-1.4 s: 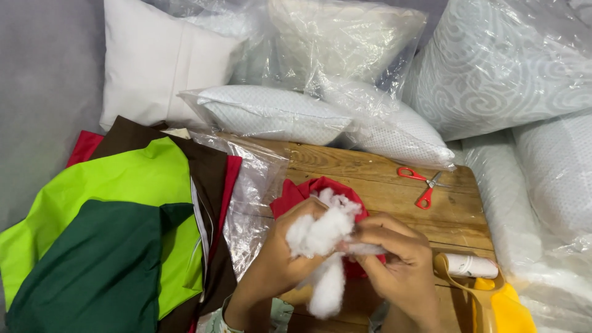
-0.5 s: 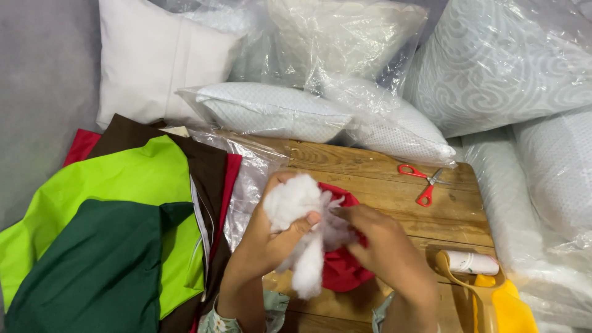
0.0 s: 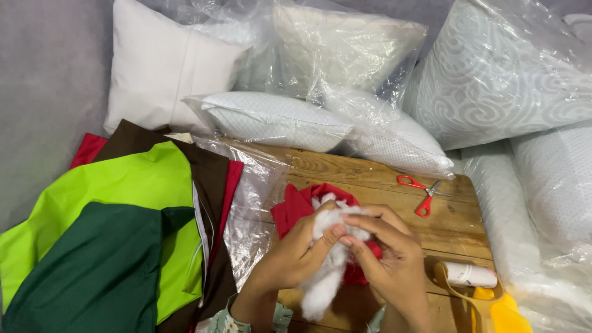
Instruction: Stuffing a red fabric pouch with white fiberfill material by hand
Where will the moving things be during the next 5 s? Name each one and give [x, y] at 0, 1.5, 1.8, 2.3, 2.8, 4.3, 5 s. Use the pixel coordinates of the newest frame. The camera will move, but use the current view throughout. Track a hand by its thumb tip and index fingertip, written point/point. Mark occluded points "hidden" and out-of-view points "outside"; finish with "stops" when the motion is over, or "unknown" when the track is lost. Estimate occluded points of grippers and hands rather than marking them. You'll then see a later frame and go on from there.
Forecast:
white fiberfill clump: [328, 254] [319, 264] [313, 254] [306, 250] [301, 253] [284, 284] [301, 278]
left hand: [344, 225]/[346, 236] [344, 244]/[351, 233] [331, 239]/[326, 235] [320, 230]/[326, 227] [318, 235]/[315, 231] [299, 256]/[293, 257] [308, 243]/[316, 243]
right hand: [343, 235]/[344, 218] [338, 249]/[338, 249] [380, 239]/[376, 238] [402, 234]/[394, 231] [345, 249]/[342, 251] [387, 256]/[391, 251] [361, 260]/[359, 256]

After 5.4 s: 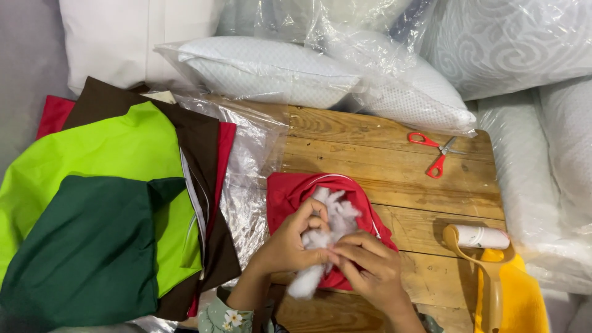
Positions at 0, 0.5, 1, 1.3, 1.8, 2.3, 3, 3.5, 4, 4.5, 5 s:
red fabric zipper pouch: [327, 227] [327, 227] [327, 227] [327, 227] [327, 227] [327, 227] [316, 228] [318, 232] [320, 281] [320, 285] [332, 259]
white fiberfill clump: [311, 259] [309, 264] [275, 259] [296, 243] [314, 260] [310, 258] [270, 225] [271, 230] [246, 265] [244, 270] [264, 286]
left hand: [337, 260]/[325, 225] [332, 286]/[332, 223] [291, 246]/[282, 232] [313, 223]/[307, 213] [323, 245]/[328, 212] [323, 242]/[325, 234] [295, 209]/[283, 196] [293, 208]/[280, 205] [270, 237]/[257, 227] [272, 250]/[265, 235] [287, 256]/[281, 233]
right hand: [336, 250]/[332, 249] [336, 256]/[330, 257] [402, 231]/[402, 225] [339, 234]/[339, 231] [336, 266]/[349, 223] [355, 240]/[357, 242] [336, 230]/[333, 220] [372, 279]/[382, 252] [413, 267]/[406, 270] [366, 284]/[361, 266] [311, 243]/[303, 237]

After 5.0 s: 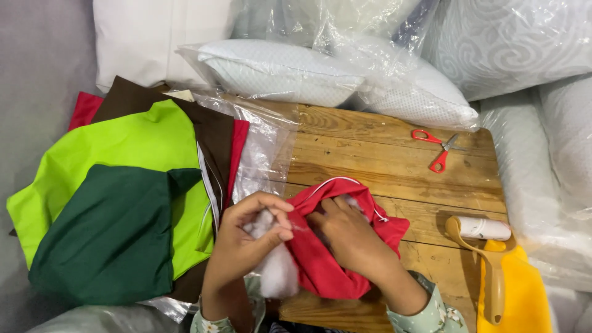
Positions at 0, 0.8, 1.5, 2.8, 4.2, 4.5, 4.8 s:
red fabric zipper pouch: [338, 240] [324, 243] stops
white fiberfill clump: [275, 259] [354, 234] [302, 260] [324, 242] [339, 259] [307, 262] [313, 239]
left hand: [296, 232]/[291, 211] [364, 284]/[380, 214] [299, 236]/[317, 237] [317, 226]/[328, 226] [344, 241]/[354, 231] [299, 244]/[312, 232] [304, 235]/[319, 222]
right hand: [317, 231]/[310, 226] [379, 234]/[381, 226] [400, 254]/[391, 260] [387, 231]/[375, 231] [394, 248]/[368, 234] [408, 246]/[394, 250] [331, 243]/[332, 245]

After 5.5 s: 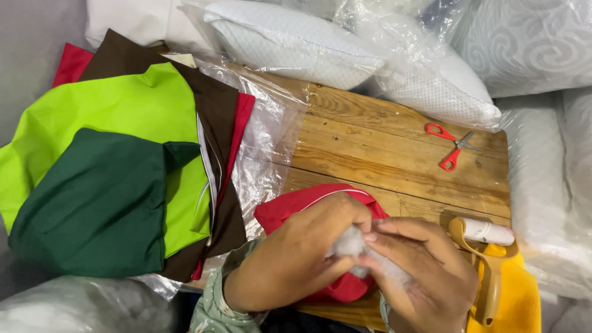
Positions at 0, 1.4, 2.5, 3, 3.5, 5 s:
red fabric zipper pouch: [324, 231] [324, 231] [324, 231] [324, 231] [326, 241] [369, 285]
white fiberfill clump: [353, 248] [370, 235] [393, 265] [315, 256] [327, 250] hidden
left hand: [365, 259]/[365, 236] [367, 244]/[356, 237] [356, 279]/[391, 281] [271, 262]/[290, 268] [323, 274]/[313, 256] [302, 282]/[308, 226]
right hand: [357, 255]/[368, 237] [367, 247]/[387, 239] [392, 253]/[396, 223] [416, 274]/[405, 271] [346, 274]/[346, 263] [446, 273]/[457, 253]

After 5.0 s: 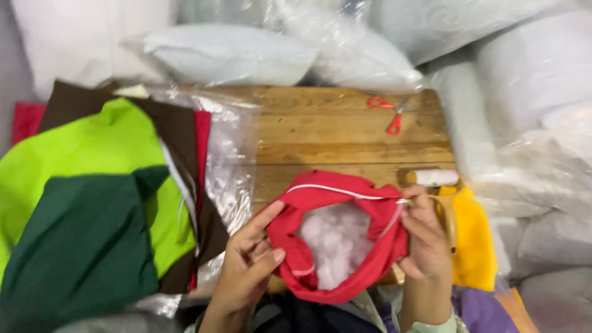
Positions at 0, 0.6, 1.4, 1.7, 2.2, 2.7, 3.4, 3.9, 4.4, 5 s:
red fabric zipper pouch: [337, 236] [316, 198] [313, 217] [303, 231] [298, 220] outside outside outside outside [305, 248]
large white fiberfill clump: hidden hidden hidden hidden hidden hidden outside outside outside [285, 234]
left hand: [284, 251]/[281, 207] [259, 233]/[257, 209] [290, 221]/[279, 208] [293, 226]/[292, 207] [298, 216]/[293, 195] outside outside outside outside [281, 242]/[276, 228]
right hand: [401, 214]/[407, 196] [389, 201]/[393, 189] [376, 187]/[361, 177] [335, 245]/[334, 234] [327, 214]/[315, 204] [251, 289]/[224, 293] outside outside outside [326, 222]/[323, 198]

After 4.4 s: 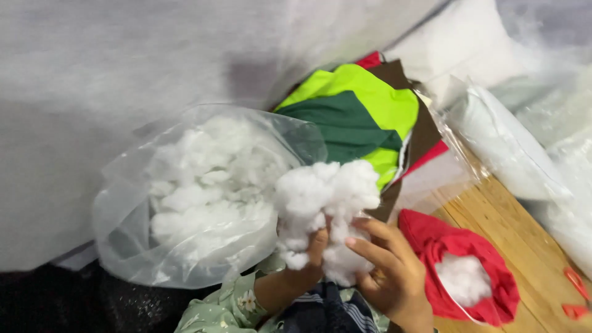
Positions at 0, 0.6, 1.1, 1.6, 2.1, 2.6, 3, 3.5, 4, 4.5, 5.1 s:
red fabric zipper pouch: [460, 268] [472, 276] [520, 240] outside stops
large white fiberfill clump: [327, 213] [438, 256] [548, 216] [573, 227] [525, 198] [530, 219] [550, 226] [545, 201] [542, 226] [543, 236] [535, 214]
left hand: [329, 221]/[326, 204] [436, 256]/[429, 246] [545, 216]/[544, 192] [575, 256]/outside [533, 225]/[531, 217] [521, 221]/[537, 218] [555, 240]/[586, 214] [568, 214]/[544, 209] [540, 229]/[532, 219] [541, 245]/[557, 241] [554, 229]/[546, 220]
right hand: [365, 252]/[351, 242] [484, 285]/[507, 269] [531, 246]/[551, 239] [584, 247]/[577, 236] [541, 264]/[535, 263] outside [559, 243]/[565, 245] [569, 290]/[565, 280] [527, 237]/[527, 235] [570, 252]/[572, 228] [509, 260]/[516, 263]

